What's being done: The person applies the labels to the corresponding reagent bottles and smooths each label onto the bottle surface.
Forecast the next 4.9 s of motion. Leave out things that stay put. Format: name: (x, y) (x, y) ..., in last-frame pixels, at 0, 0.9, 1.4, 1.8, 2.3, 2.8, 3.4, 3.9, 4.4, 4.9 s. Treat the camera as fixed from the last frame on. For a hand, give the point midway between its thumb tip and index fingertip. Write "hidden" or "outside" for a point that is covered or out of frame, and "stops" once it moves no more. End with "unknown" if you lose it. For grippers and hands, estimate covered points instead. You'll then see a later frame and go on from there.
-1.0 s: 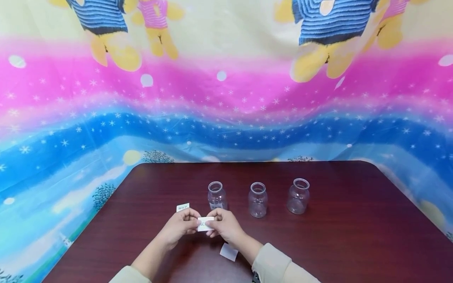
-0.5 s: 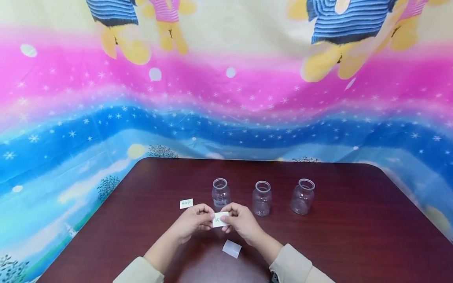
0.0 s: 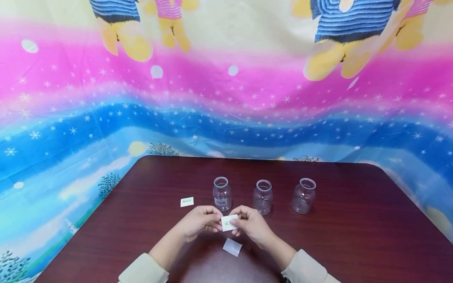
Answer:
white printed label: (230, 222) (237, 225) (238, 227) (241, 228) (240, 229) (241, 227) (241, 229) (245, 229) (247, 230) (250, 232)
left hand: (224, 220) (232, 223) (234, 224) (236, 226) (237, 226) (241, 227) (243, 228) (243, 227) stops
right hand: (232, 220) (239, 223) (240, 225) (242, 226) (242, 226) (246, 224) (242, 229) (247, 227) (249, 228) (254, 231)

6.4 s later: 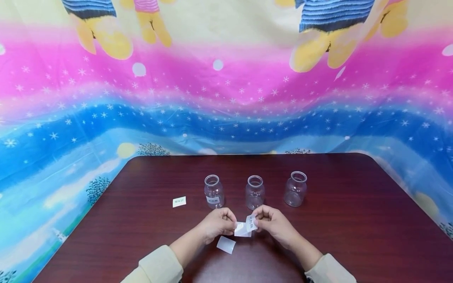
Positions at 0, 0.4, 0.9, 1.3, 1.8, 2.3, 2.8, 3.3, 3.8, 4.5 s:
white printed label: (251, 223) (251, 223) (253, 229) (251, 228) (248, 223) (252, 217) (254, 211) (256, 207) stops
white label backing paper: (242, 230) (248, 239) (248, 248) stops
left hand: (239, 225) (244, 234) (245, 236) (245, 226) (247, 219) (249, 214) (251, 208) (254, 207) (253, 204) (252, 203)
right hand: (255, 221) (256, 221) (256, 224) (254, 222) (253, 216) (261, 216) (263, 212) (264, 208) (264, 205) (264, 197)

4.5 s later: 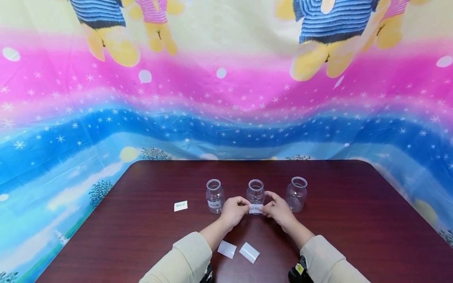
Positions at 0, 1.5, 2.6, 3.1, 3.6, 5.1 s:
left hand: (253, 207) (252, 207) (249, 204) (254, 206) (253, 208) (241, 214)
right hand: (265, 201) (262, 198) (260, 198) (260, 202) (260, 203) (268, 211)

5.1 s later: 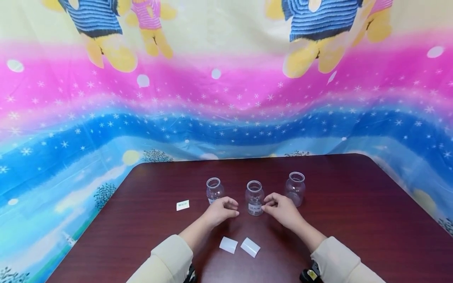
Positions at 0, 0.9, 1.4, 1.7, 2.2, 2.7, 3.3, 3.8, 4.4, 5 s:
left hand: (240, 210) (208, 216) (189, 215) (180, 212) (176, 209) (177, 205) (177, 206) (179, 207) (183, 211) (188, 210)
right hand: (266, 206) (233, 217) (214, 217) (205, 216) (196, 213) (189, 208) (188, 208) (190, 208) (195, 205) (197, 206)

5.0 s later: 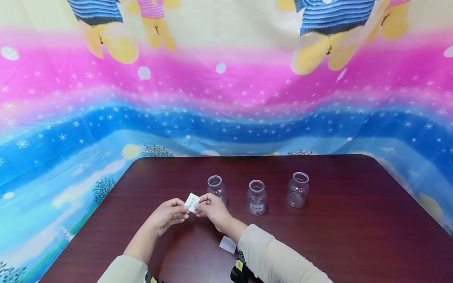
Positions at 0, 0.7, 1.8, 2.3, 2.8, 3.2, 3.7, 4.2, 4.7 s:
white printed label: (192, 203) (208, 210) (233, 215) (247, 218) (258, 224) (264, 231) (265, 234) stops
left hand: (188, 209) (205, 211) (231, 212) (244, 221) (253, 222) (260, 227) (259, 231) (259, 232) (262, 233)
right hand: (198, 205) (214, 212) (239, 220) (253, 218) (261, 223) (266, 228) (267, 231) stops

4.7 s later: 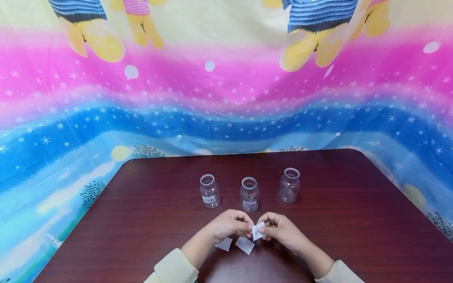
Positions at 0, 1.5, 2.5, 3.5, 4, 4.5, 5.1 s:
white printed label: (259, 231) (262, 223) (272, 228) (281, 222) (279, 224) (280, 226) (286, 224)
white label backing paper: hidden (254, 223) (260, 227) (270, 242) stops
left hand: (255, 229) (253, 221) (256, 226) (266, 237) (267, 226) (275, 222) (283, 220)
right hand: (260, 229) (263, 221) (276, 228) (287, 225) (284, 225) (283, 225) (290, 220)

